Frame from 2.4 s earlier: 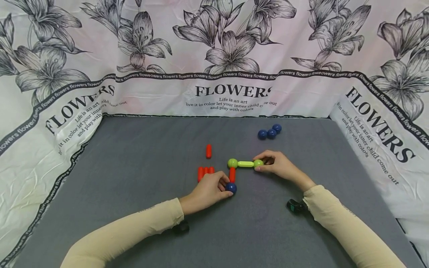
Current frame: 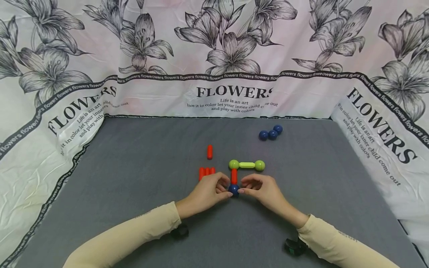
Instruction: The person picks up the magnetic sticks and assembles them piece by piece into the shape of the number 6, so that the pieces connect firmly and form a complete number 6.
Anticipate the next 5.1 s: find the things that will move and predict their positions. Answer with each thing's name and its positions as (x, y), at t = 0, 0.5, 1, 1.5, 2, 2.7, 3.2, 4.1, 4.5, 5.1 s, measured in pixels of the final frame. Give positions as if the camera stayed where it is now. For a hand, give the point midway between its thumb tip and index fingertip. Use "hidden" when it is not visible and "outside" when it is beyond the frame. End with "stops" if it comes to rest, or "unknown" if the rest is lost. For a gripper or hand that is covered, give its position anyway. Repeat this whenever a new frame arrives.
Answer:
red magnetic stick: (210, 152) (210, 152) (210, 152) (210, 152) (212, 153) (219, 163) (223, 181) (229, 208) (231, 208) (233, 206)
left hand: (234, 187) (215, 161) (211, 145) (215, 149) (217, 150) (225, 159) (228, 177) (234, 202) stops

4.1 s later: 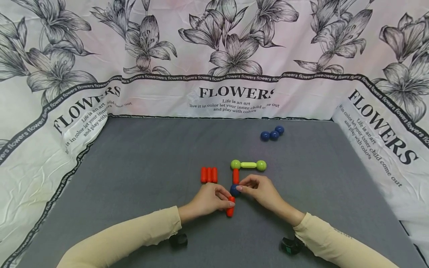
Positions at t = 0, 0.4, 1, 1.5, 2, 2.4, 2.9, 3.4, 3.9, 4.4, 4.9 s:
right hand: (241, 187) (241, 187) (241, 187) (241, 187) (241, 187) (241, 187) (243, 187) (258, 170) (283, 132) (286, 125) (283, 128)

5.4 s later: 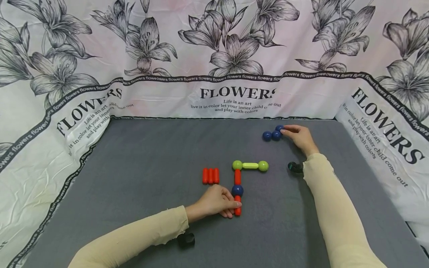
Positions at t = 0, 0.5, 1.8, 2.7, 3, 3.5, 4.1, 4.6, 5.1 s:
magnetic stick and ball assembly: (238, 177) (238, 177) (238, 177) (238, 177) (238, 177) (237, 177) (237, 174) (238, 170) (237, 168)
red magnetic stick: (238, 206) hidden (237, 206) (238, 204) (238, 204) (237, 204) (238, 201) (238, 196) (238, 194)
blue magnetic ball: (280, 130) (279, 129) (279, 132) (245, 210) (239, 225) (237, 223) (238, 218) (238, 212) (239, 210)
right hand: (285, 128) (283, 127) (283, 130) (248, 209) (243, 224) (241, 222) (243, 217) (243, 211) (243, 208)

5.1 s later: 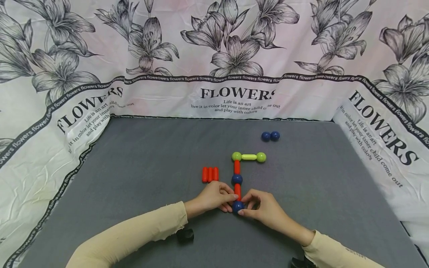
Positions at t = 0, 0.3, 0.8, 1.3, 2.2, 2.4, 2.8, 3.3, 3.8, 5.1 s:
blue magnetic ball: (239, 208) (238, 207) (238, 205) (237, 202) stops
left hand: (240, 197) (240, 196) (237, 190) (236, 186) (235, 194) (235, 195) (237, 196) stops
right hand: (243, 207) (243, 207) (243, 204) (243, 201) (245, 196) (246, 188) (234, 172) (221, 170) (218, 173) (219, 169)

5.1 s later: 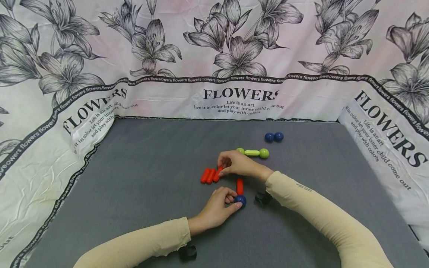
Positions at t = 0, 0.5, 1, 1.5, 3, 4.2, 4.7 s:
red magnetic stick: (218, 174) (219, 174) (233, 165) (251, 169) (253, 175) stops
right hand: (222, 170) (223, 172) (237, 165) (255, 169) (257, 174) (226, 162) (216, 170)

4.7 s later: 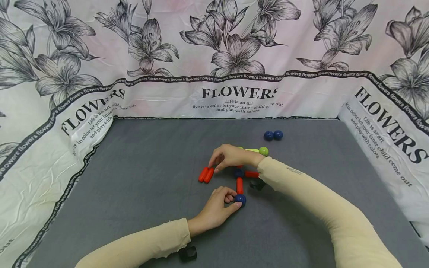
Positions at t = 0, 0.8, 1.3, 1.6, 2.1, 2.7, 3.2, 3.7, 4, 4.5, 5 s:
red magnetic stick: (209, 175) (209, 176) (210, 176) (210, 173) (213, 169) (229, 164) (252, 178) (258, 194) (256, 198) stops
right hand: (216, 169) (215, 172) (215, 172) (216, 171) (220, 166) (237, 164) (258, 178) (264, 195) (262, 199) (262, 202) (261, 203)

